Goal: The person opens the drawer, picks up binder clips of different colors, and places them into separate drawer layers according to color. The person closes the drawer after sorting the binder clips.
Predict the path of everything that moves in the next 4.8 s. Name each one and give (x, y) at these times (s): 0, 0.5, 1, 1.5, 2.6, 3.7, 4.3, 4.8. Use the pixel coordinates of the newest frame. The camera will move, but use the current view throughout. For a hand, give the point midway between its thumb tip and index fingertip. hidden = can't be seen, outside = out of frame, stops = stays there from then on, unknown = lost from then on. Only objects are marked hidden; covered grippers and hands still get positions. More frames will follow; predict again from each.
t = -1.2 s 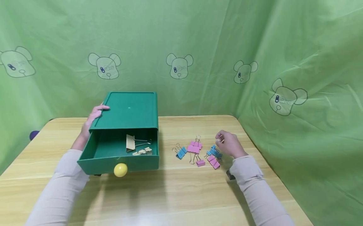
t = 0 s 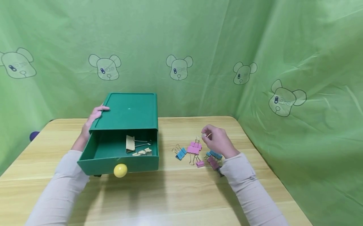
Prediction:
small yellow binder clip: (206, 136) (199, 135) (190, 133) (180, 131) (158, 133) (147, 144) stops
left hand: (115, 110) (115, 110) (115, 110) (115, 110) (115, 109) (115, 110) (109, 107) (93, 128)
right hand: (211, 135) (204, 135) (196, 134) (187, 132) (166, 134) (157, 132) (166, 125) (169, 138)

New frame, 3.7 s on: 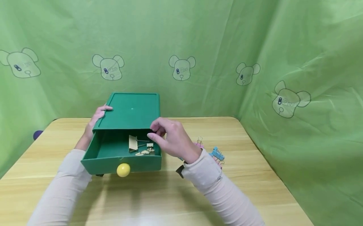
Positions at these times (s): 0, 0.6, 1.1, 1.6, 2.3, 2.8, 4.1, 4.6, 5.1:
green drawer with yellow knob: (124, 153) (124, 153) (124, 153) (125, 150) (128, 137) stops
left hand: (118, 110) (112, 107) (96, 128) (107, 139) (111, 131) (111, 131) (119, 122) stops
right hand: (159, 132) (169, 126) (172, 139) (168, 138) (166, 129) (166, 129) (143, 160) (139, 161) (137, 172)

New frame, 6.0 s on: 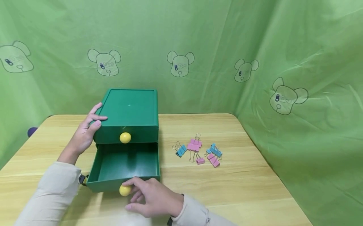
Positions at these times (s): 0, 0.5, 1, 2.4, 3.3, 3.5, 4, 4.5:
right hand: (134, 195) (134, 201) (140, 196) (183, 142) (185, 148) (185, 148) (184, 145) (184, 142)

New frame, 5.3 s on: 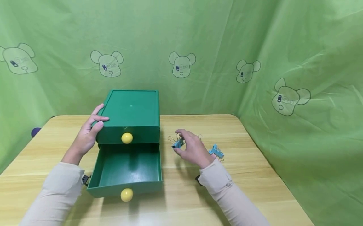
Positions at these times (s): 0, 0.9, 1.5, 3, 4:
large blue binder clip: (179, 143) (175, 144) (170, 145) (151, 153) (152, 163)
right hand: (184, 140) (181, 140) (177, 141) (158, 150) (170, 144)

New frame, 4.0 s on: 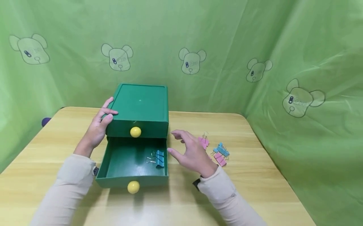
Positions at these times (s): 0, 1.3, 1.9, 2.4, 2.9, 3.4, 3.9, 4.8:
large blue binder clip: (223, 151) (223, 151) (223, 151) (224, 153) (224, 154) (225, 153) (229, 150) (229, 142)
right hand: (179, 141) (226, 137) (236, 142) (235, 146) (235, 152) (233, 154) (235, 150) (236, 141)

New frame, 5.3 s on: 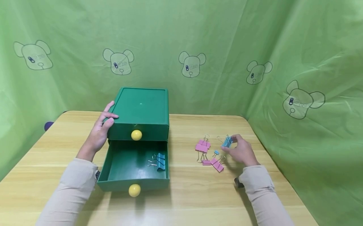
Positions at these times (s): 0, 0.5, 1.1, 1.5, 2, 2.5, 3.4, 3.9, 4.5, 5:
large blue binder clip: (227, 143) (223, 141) (215, 140) (212, 139) (207, 140) (200, 143) (187, 144) (179, 146) (168, 151) (163, 155)
right hand: (234, 141) (230, 141) (223, 140) (219, 139) (215, 140) (207, 143) (194, 146) (186, 147) (175, 152) (170, 155)

